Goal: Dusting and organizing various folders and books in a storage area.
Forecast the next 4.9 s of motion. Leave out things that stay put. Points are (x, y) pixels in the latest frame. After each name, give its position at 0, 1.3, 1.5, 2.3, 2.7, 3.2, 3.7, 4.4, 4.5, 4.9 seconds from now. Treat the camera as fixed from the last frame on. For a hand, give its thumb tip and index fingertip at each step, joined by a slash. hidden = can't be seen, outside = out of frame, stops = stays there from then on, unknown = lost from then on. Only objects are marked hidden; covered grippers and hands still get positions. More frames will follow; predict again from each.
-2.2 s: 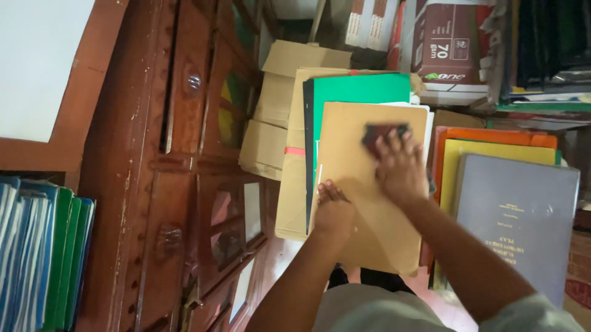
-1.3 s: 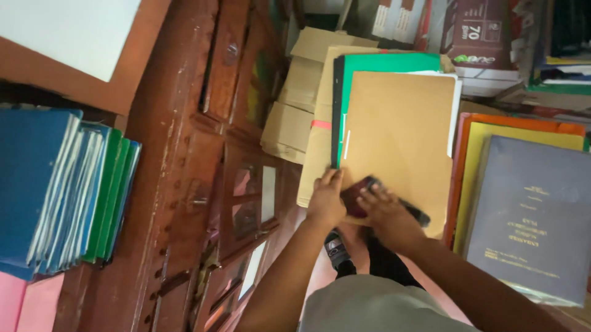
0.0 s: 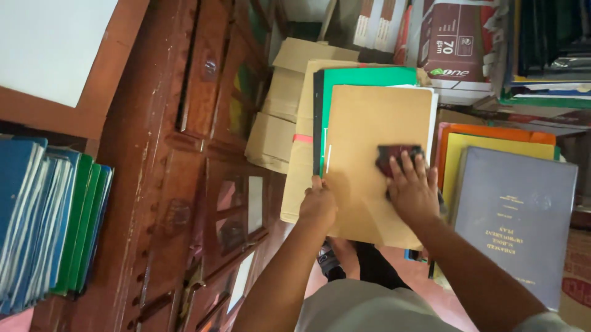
dark red plaid cloth: (399, 160) (372, 93) (392, 106) (361, 199) (398, 198) (426, 228) (449, 229) (435, 227) (431, 224) (447, 217)
tan folder with white title page: (377, 164) (382, 165) (378, 167) (381, 166) (377, 164) (381, 171) (382, 157) (377, 152) stops
left hand: (332, 212)/(318, 189) (326, 204)/(321, 187) (326, 204)/(321, 190) (325, 182)/(322, 185) (322, 204)/(322, 186) (352, 255)/(347, 214) (362, 225)/(371, 200) (345, 201)/(335, 196) (338, 198)/(328, 194) (336, 201)/(337, 194)
right hand: (389, 183)/(391, 159) (363, 114)/(360, 90) (376, 125)/(382, 101) (349, 222)/(348, 197) (381, 217)/(392, 194) (410, 235)/(435, 218) (459, 226)/(463, 213) (446, 222)/(444, 215) (446, 221)/(444, 214) (456, 213)/(456, 205)

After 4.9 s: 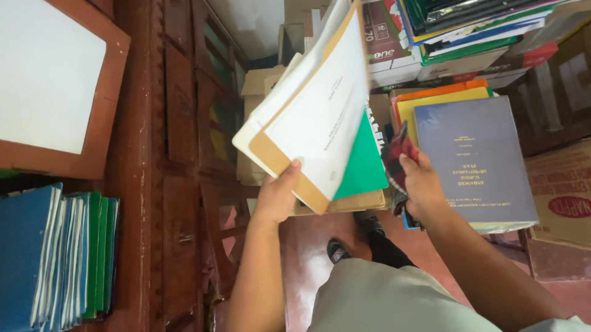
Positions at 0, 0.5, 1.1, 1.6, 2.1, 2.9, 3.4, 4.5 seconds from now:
dark red plaid cloth: (400, 159) (395, 146) (334, 170) (345, 103) (300, 146) (321, 114) (326, 186) (343, 158)
tan folder with white title page: (314, 120) (333, 145) (332, 128) (334, 142) (337, 139) (334, 142) (333, 134) (273, 174)
left hand: (295, 165)/(298, 163) (325, 192)/(324, 197) (316, 180)/(306, 163) (329, 197)/(307, 168) (328, 197)/(306, 172) (335, 205)/(307, 171) (291, 180)/(277, 176) (254, 214)/(244, 197)
right hand: (403, 151)/(405, 147) (392, 141)/(397, 133) (327, 195)/(317, 175) (337, 120)/(333, 100) (297, 164)/(287, 148) (315, 131)/(310, 113) (328, 204)/(310, 192) (344, 177)/(337, 163)

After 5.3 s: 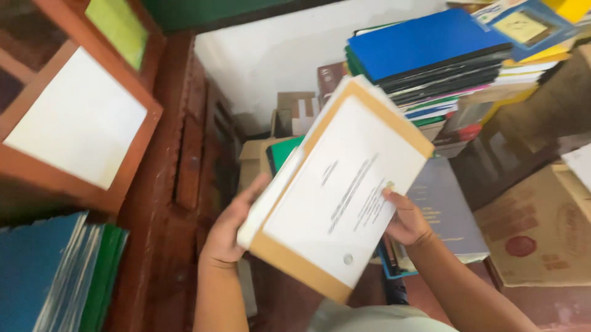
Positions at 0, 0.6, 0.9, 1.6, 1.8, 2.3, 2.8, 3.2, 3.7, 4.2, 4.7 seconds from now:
tan folder with white title page: (340, 187) (439, 91) (512, 9) outside (429, 42) (420, 46) (427, 39) (419, 48) stops
green folder with black spine: (284, 152) (284, 152) (284, 152) (284, 152) (284, 152) (284, 152) (284, 152) (284, 152) (284, 152) (296, 175) (290, 167)
left hand: (246, 203)/(262, 178) (400, 138)/(383, 124) (424, 93)/(404, 86) (392, 46)/(388, 61) (393, 61)/(383, 74) (378, 78)/(359, 71) (382, 79)/(370, 67) (352, 157)/(333, 156) (309, 221)/(292, 220) (292, 233)/(285, 234) (300, 232)/(287, 229)
right hand: (385, 190)/(375, 182) (484, 118)/(484, 114) (562, 39)/(567, 24) outside (439, 59)/(421, 53) (481, 53)/(477, 45) (494, 47)/(490, 36) (476, 124)/(475, 107) (424, 177)/(415, 165) (364, 230)/(352, 217) (351, 223)/(358, 199)

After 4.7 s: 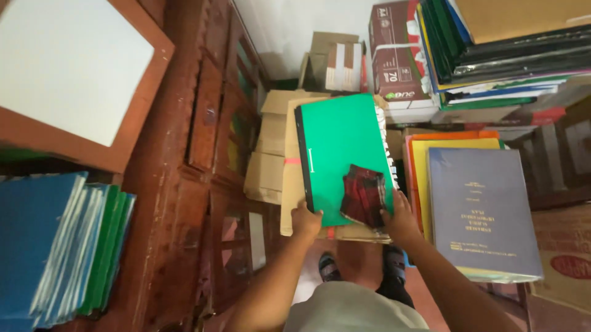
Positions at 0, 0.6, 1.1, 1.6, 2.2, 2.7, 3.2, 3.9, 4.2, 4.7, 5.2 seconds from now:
dark red plaid cloth: (364, 196) (364, 196) (359, 210) (361, 205) (361, 202) (358, 205) (346, 165) (323, 118) (346, 116) (311, 178) (338, 205)
green folder with black spine: (344, 160) (350, 174) (346, 172) (343, 174) (345, 171) (339, 168) (334, 165) stops
left hand: (323, 212)/(308, 206) (318, 222)/(309, 218) (332, 231)/(319, 208) (332, 238)/(318, 209) (330, 234)/(318, 207) (322, 209)/(309, 186) (327, 195)/(312, 181) (327, 194)/(310, 178) (327, 194)/(311, 178) (302, 194)/(294, 180) (306, 193)/(300, 179)
right hand: (380, 212)/(393, 188) (389, 231)/(398, 215) (363, 216)/(365, 194) (346, 224)/(346, 202) (349, 227)/(346, 202) (346, 223)/(343, 200) (338, 177)/(336, 156) (316, 129)/(316, 110) (333, 125)/(341, 108) (310, 198)/(300, 179) (335, 227)/(323, 206)

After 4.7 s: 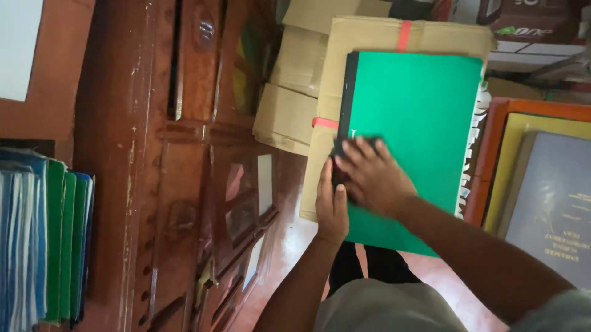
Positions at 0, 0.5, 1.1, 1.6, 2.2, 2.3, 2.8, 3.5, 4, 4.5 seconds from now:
dark red plaid cloth: (353, 159) (382, 200) (375, 168) (356, 104) (355, 148) (361, 155) (434, 82) (409, 190) (408, 212) (405, 217)
green folder with black spine: (406, 150) (400, 152) (401, 149) (408, 150) (408, 147) (408, 147) (398, 153) (401, 150) (397, 156) (401, 162)
left hand: (340, 187)/(330, 162) (345, 186)/(339, 162) (360, 184)/(342, 158) (363, 184)/(344, 160) (357, 184)/(337, 159) (359, 184)/(339, 158) (359, 181)/(345, 157) (358, 181)/(346, 157) (348, 186)/(332, 161) (364, 201)/(353, 171)
right hand: (346, 186)/(337, 158) (371, 226)/(363, 199) (363, 197)/(351, 168) (348, 130)/(336, 106) (344, 176)/(333, 150) (351, 188)/(341, 160) (412, 99)/(428, 66) (394, 209)/(395, 183) (406, 228)/(411, 213) (396, 231)/(410, 214)

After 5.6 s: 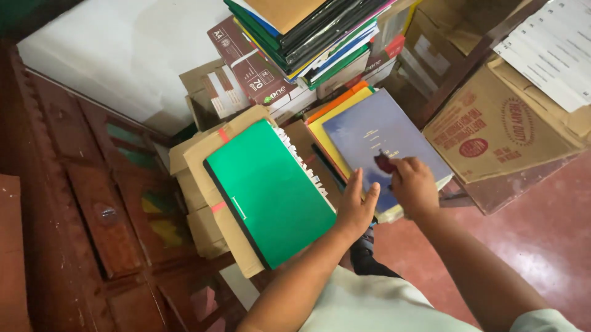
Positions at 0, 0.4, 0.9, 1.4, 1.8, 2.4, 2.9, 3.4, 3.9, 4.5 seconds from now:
dark red plaid cloth: (385, 164) (407, 168) (407, 168) (407, 168) (407, 168) (407, 168) (407, 168) (407, 168) (407, 168) hidden
green folder with black spine: (270, 192) (270, 192) (269, 191) (278, 188) (285, 193) (304, 209) (317, 204) (333, 211) (332, 195) (372, 165)
left hand: (379, 187)/(361, 170) (355, 188)/(337, 175) (258, 217)/(237, 217) (265, 221)/(250, 227) (282, 220)/(277, 226) (286, 229)/(289, 237) (271, 222)/(241, 220) (270, 224)/(276, 226) (279, 207)/(263, 208) (315, 178)/(305, 178)
right hand: (395, 173)/(391, 163) (372, 188)/(372, 168) (332, 222)/(321, 210) (339, 257)/(332, 250) (321, 231)/(324, 244) (351, 215)/(368, 202) (371, 201)/(373, 198) (389, 203)/(394, 199) (389, 193)/(395, 180) (429, 155)/(435, 142)

